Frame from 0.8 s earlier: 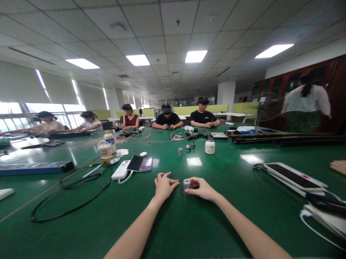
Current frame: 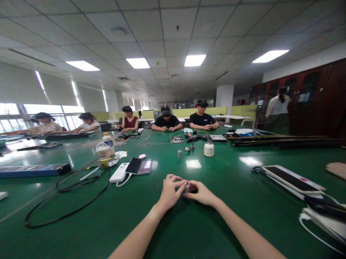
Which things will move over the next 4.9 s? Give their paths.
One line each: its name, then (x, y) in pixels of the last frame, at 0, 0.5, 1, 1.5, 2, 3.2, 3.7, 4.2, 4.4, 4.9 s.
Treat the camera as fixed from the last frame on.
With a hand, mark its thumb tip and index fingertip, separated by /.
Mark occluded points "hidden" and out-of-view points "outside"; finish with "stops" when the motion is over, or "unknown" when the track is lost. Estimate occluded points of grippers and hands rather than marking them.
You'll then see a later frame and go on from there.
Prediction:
left hand: (186, 184)/(189, 182) (190, 194)/(187, 188) (190, 194)/(187, 189) (190, 194)/(187, 190) (190, 194)/(187, 191) (179, 179)/(181, 178) (186, 184)/(188, 183) (189, 193)/(186, 188) stops
right hand: (183, 196)/(182, 187) (187, 183)/(183, 180) (197, 176)/(197, 173) (189, 177)/(188, 175) (185, 183)/(182, 182) (184, 195)/(184, 187) (186, 196)/(184, 184) (188, 175)/(187, 174) (195, 176)/(195, 172) (185, 182)/(184, 179)

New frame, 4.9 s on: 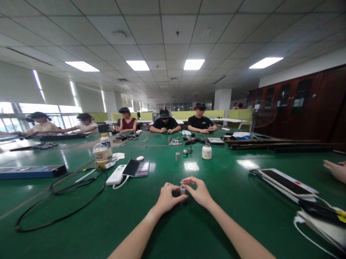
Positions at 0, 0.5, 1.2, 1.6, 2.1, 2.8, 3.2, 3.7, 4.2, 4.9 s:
left hand: (187, 197)/(184, 193) (187, 197)/(183, 194) (184, 188)/(183, 184) (174, 183)/(172, 182) (183, 186)/(184, 185) (183, 186)/(185, 186) (187, 195)/(183, 184) (187, 197)/(182, 190) stops
right hand: (182, 185)/(182, 182) (183, 185)/(181, 183) (181, 188)/(179, 184) (180, 193)/(178, 188) (180, 193)/(178, 189) (180, 193)/(178, 190) (188, 184)/(183, 176) (184, 180)/(183, 179) (191, 182)/(190, 178) (180, 184)/(181, 186)

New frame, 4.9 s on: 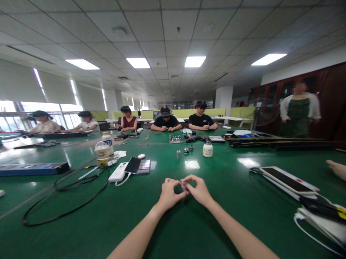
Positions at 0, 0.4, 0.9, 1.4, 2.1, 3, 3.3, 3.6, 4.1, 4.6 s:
left hand: (187, 193)/(183, 187) (184, 187)/(183, 179) (180, 179)/(180, 177) (174, 182)/(172, 179) (184, 182)/(186, 182) (189, 194)/(185, 186) (188, 193)/(187, 186) (188, 192)/(186, 186) (188, 193)/(186, 185) (187, 191)/(185, 187)
right hand: (182, 181)/(183, 183) (184, 183)/(182, 177) (182, 189)/(181, 186) (181, 195)/(182, 186) (181, 194)/(181, 188) (184, 185)/(184, 180) (189, 177)/(189, 173) (192, 180)/(191, 177) (190, 178)/(189, 175) (184, 180)/(184, 180)

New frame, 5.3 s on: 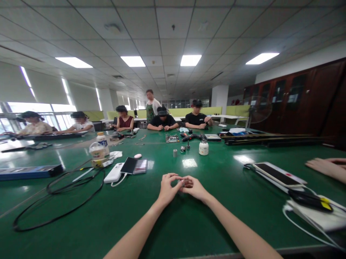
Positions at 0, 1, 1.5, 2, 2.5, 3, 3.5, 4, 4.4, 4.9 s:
left hand: (182, 181)/(183, 179) (175, 177)/(175, 177) (181, 181)/(183, 179) (183, 189)/(180, 187) (185, 190)/(181, 186) (184, 190)/(181, 185) (180, 182)/(180, 177) (171, 183)/(170, 182) (178, 179)/(180, 177) (180, 182)/(183, 179)
right hand: (179, 183)/(178, 180) (179, 184)/(178, 181) (180, 181)/(178, 178) (179, 181)/(177, 177) (191, 175)/(190, 172) (178, 178)/(178, 178) (181, 181)/(179, 176) (180, 185)/(178, 182) stops

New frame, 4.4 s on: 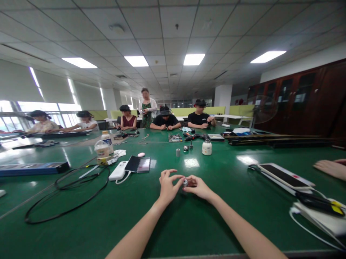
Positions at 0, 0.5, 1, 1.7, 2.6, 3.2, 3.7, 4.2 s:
left hand: (181, 178)/(183, 177) (183, 181)/(187, 179) (187, 190)/(183, 184) (192, 191)/(188, 178) (185, 185)/(183, 180) (185, 187)/(183, 181) (185, 186)/(185, 181) (182, 179)/(180, 178)
right hand: (183, 184)/(181, 182) (183, 184)/(181, 182) (183, 181)/(183, 176) (188, 173)/(187, 170) (197, 175)/(197, 172) (195, 172)/(194, 169) (182, 183)/(182, 179) (182, 186)/(180, 183)

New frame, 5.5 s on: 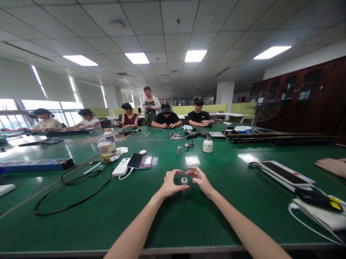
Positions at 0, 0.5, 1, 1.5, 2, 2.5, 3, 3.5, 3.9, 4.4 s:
left hand: (187, 187)/(184, 173) (185, 183)/(184, 181) (185, 183)/(185, 180) (185, 183)/(185, 179) (186, 182)/(186, 178) (182, 174)/(181, 170) (178, 173)/(177, 170) (186, 177)/(186, 177) (188, 189)/(185, 180) (188, 189)/(184, 184)
right hand: (187, 174)/(184, 170) (185, 178)/(185, 173) (195, 169)/(195, 165) (193, 170)/(192, 167) (184, 176)/(184, 173) (183, 181)/(181, 178) (183, 183)/(181, 180) (182, 183)/(181, 181) (188, 176)/(184, 169) (192, 169)/(191, 166)

